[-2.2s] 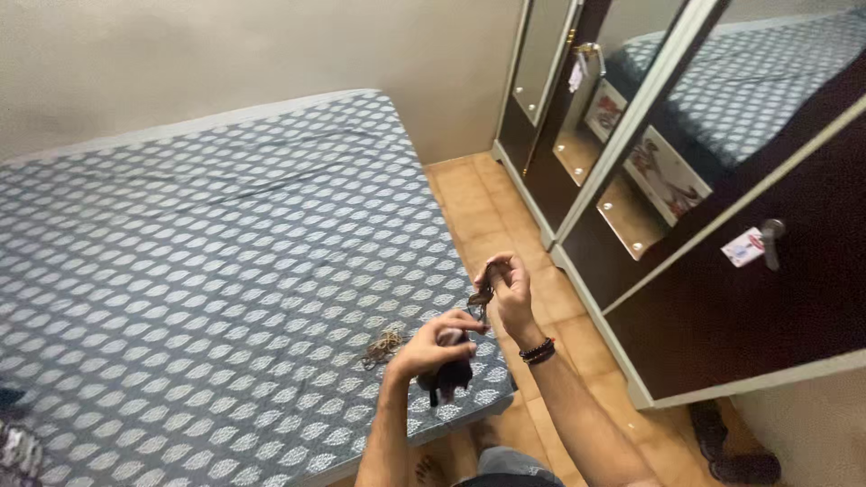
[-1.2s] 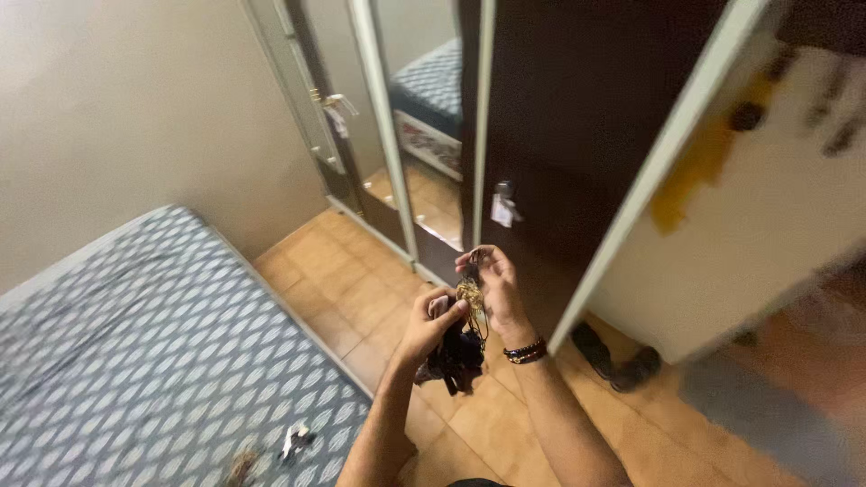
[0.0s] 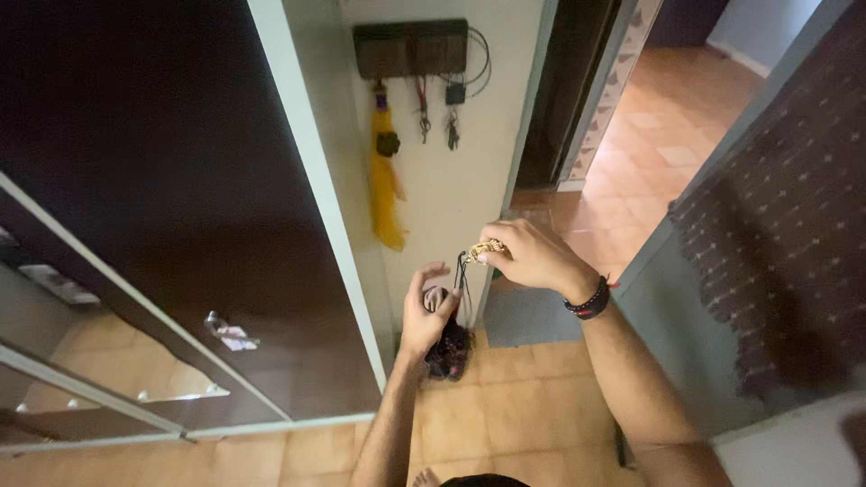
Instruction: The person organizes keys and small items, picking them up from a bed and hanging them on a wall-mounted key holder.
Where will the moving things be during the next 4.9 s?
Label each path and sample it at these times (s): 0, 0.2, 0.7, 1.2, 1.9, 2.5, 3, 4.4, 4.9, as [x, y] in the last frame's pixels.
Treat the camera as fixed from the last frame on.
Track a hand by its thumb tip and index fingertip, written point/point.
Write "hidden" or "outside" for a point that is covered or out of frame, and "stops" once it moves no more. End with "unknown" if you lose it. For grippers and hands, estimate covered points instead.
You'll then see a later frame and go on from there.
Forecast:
dark patterned cloth with red patches: [447, 344] [458, 292] [468, 234] [477, 157] [482, 148] [444, 157] [443, 145] [420, 134] [411, 152]
black cord necklace with gold pendant: [472, 257] [483, 232] [531, 134] [577, 109] [512, 157] [473, 156] [479, 123] [448, 87] [459, 144]
left hand: [454, 293]/[441, 266] [472, 251]/[469, 227] [496, 203]/[497, 199] [489, 129]/[489, 127] [491, 105]/[494, 97] [478, 130]/[479, 120] [457, 93]/[454, 93] [437, 68]/[434, 72] [445, 94]/[441, 96]
right hand: [483, 258]/[489, 251] [487, 224]/[480, 212] [567, 99]/[561, 84] [666, 77]/[668, 67] [553, 193]/[545, 194] [477, 132]/[469, 111] [472, 91]/[469, 93] [454, 67]/[456, 68] [455, 82]/[456, 78]

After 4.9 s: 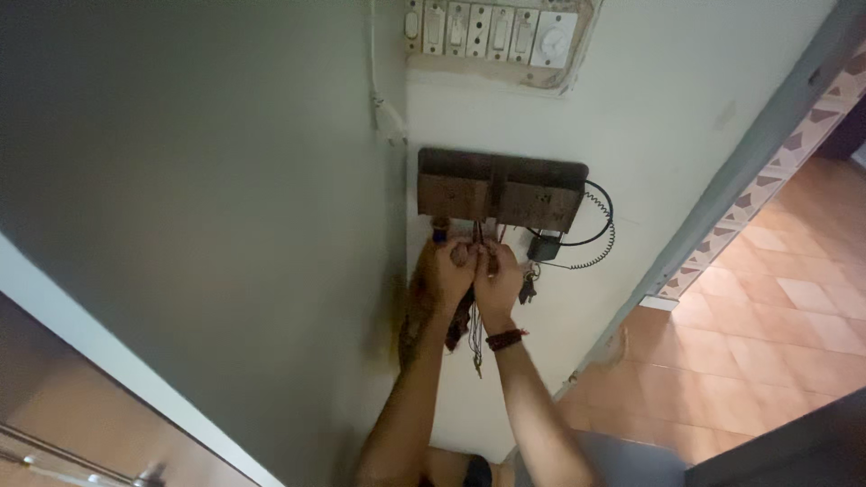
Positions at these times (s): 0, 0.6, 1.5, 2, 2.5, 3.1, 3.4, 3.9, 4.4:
dark patterned cloth with red patches: [417, 314] [427, 410] outside outside outside outside outside outside hidden
black cord necklace with gold pendant: [478, 318] [436, 282] hidden hidden hidden hidden hidden hidden hidden
left hand: [472, 250]/[467, 249] [413, 354]/[409, 356] outside outside outside outside outside outside unknown
right hand: [482, 248]/[485, 242] [470, 358]/[462, 348] outside outside outside outside outside outside unknown

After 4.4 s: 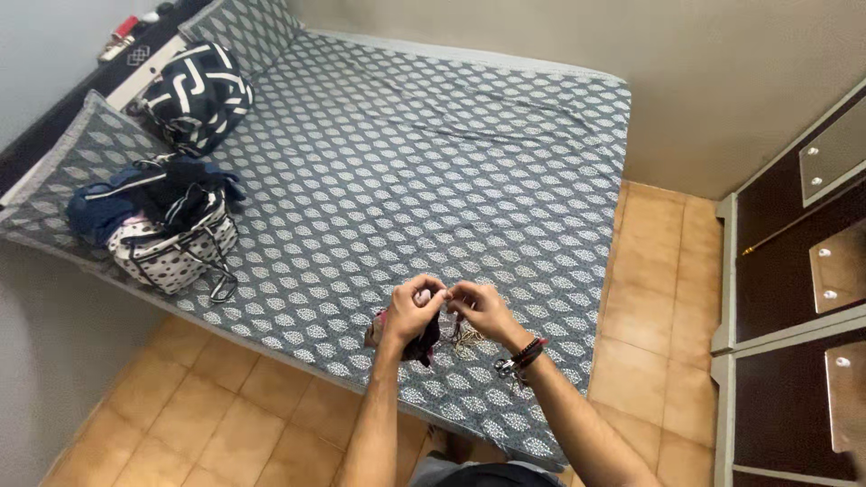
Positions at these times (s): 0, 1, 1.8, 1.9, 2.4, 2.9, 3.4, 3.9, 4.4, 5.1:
dark patterned cloth with red patches: [421, 341] [433, 341] [434, 342] [429, 350] [401, 366] [382, 369] [393, 353] [431, 337] [439, 377] [425, 377]
bunch of gold chains and dark cords: [459, 331] [481, 354] [482, 322] [474, 316] [447, 322] [455, 331] [447, 325] [466, 335] [475, 346] [469, 345]
left hand: [444, 291]/[442, 287] [427, 271]/[425, 273] [462, 280]/[461, 274] [461, 289]/[461, 282] [419, 314]/[421, 313] [388, 323]/[393, 318] [410, 299]/[414, 301] [458, 279]/[465, 281] [443, 297]/[450, 303] [397, 295]/[406, 304]
right hand: [450, 304]/[448, 298] [492, 310]/[490, 308] [493, 282]/[489, 282] [485, 288]/[481, 288] [467, 318]/[466, 313] [472, 335]/[469, 326] [462, 314]/[466, 315] [470, 292]/[475, 291] [522, 310]/[527, 303] [640, 296]/[624, 300]

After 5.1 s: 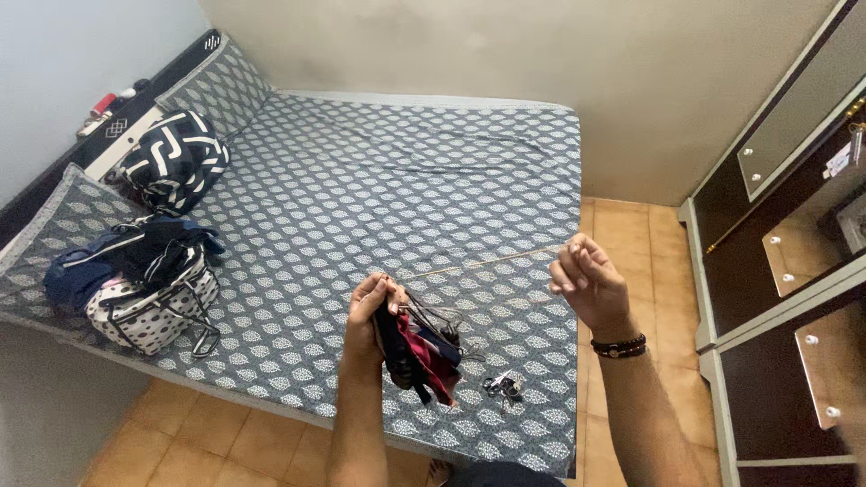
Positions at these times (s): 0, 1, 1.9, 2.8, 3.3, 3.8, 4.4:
dark patterned cloth with red patches: [415, 352] [449, 370] [437, 360] [441, 347] [415, 358] [391, 376] [373, 396]
bunch of gold chains and dark cords: [447, 300] [451, 330] [465, 327] [464, 309] [456, 312] [435, 335] [385, 340]
left hand: [382, 282]/[391, 289] [419, 285]/[427, 294] [421, 279]/[433, 284] [442, 264]/[452, 268] [444, 284]/[448, 288] [412, 313]/[419, 316] [374, 339]/[380, 336]
right hand: [586, 252]/[573, 258] [454, 332]/[450, 317] [480, 295]/[470, 293] [443, 280]/[447, 271] [454, 285]/[454, 277] [452, 307]/[448, 302] [449, 353]/[451, 347]

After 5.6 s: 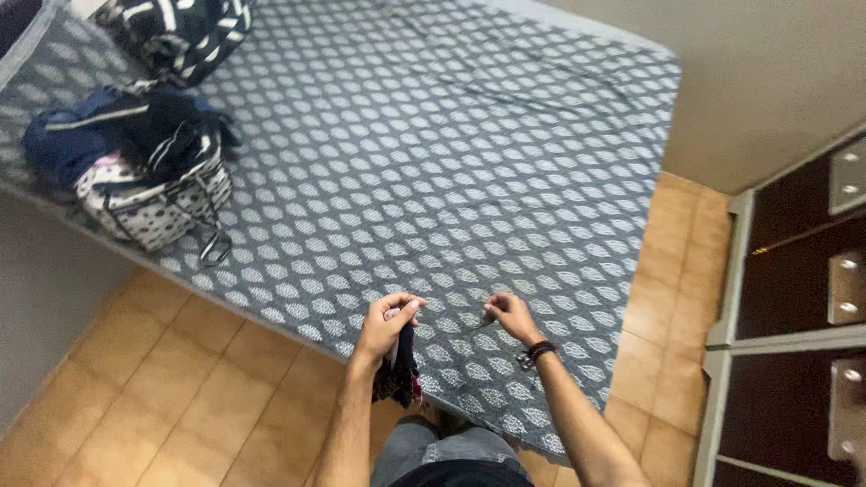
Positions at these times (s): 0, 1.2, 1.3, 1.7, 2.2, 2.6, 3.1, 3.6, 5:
dark patterned cloth with red patches: [399, 369] [527, 382] [532, 386] [529, 379] [523, 381] [542, 388] [530, 379] [602, 447] outside
bunch of gold chains and dark cords: [417, 331] [555, 351] [570, 363] [558, 345] [563, 337] [590, 357] [606, 383] [681, 467] outside
left hand: [417, 304]/[423, 305] [557, 306]/[561, 312] [553, 301]/[558, 309] [572, 295]/[576, 307] [598, 300]/[588, 311] [611, 327]/[615, 322] [619, 337]/[613, 326] [693, 396]/[674, 395] unknown
right hand: [483, 304]/[484, 306] [647, 300]/[631, 305] [642, 299]/[628, 304] [605, 333]/[610, 319] [617, 326]/[619, 321] [624, 335]/[631, 294] [660, 350]/[661, 345] [770, 420]/[753, 409] unknown

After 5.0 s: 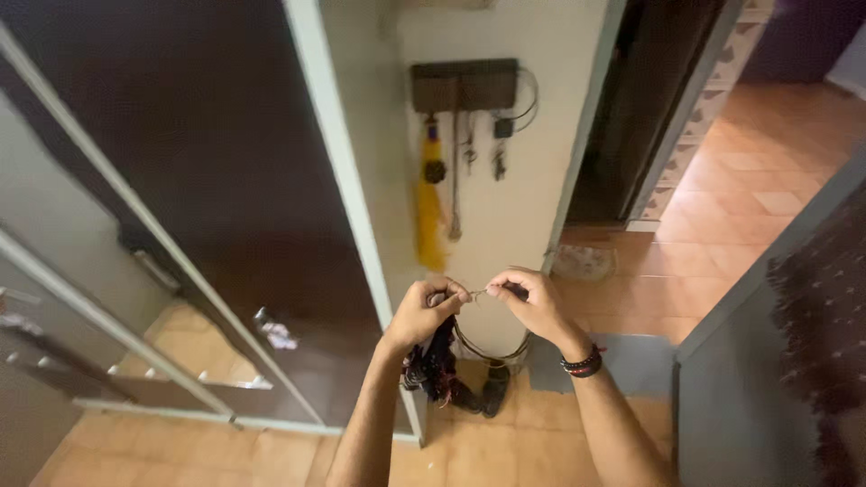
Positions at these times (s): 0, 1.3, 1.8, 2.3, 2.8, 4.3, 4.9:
dark patterned cloth with red patches: [430, 363] [447, 175] [445, 180] [449, 189] [439, 305] outside outside
bunch of gold chains and dark cords: [487, 352] [459, 195] [457, 196] [458, 181] [443, 178] hidden hidden
left hand: [463, 297]/[465, 298] [441, 114]/[438, 116] [441, 116]/[437, 116] [445, 138]/[440, 133] [422, 269]/[421, 262] outside outside
right hand: [491, 288]/[491, 286] [460, 115]/[460, 116] [455, 118]/[459, 122] [458, 153]/[460, 141] [475, 294]/[467, 287] outside outside

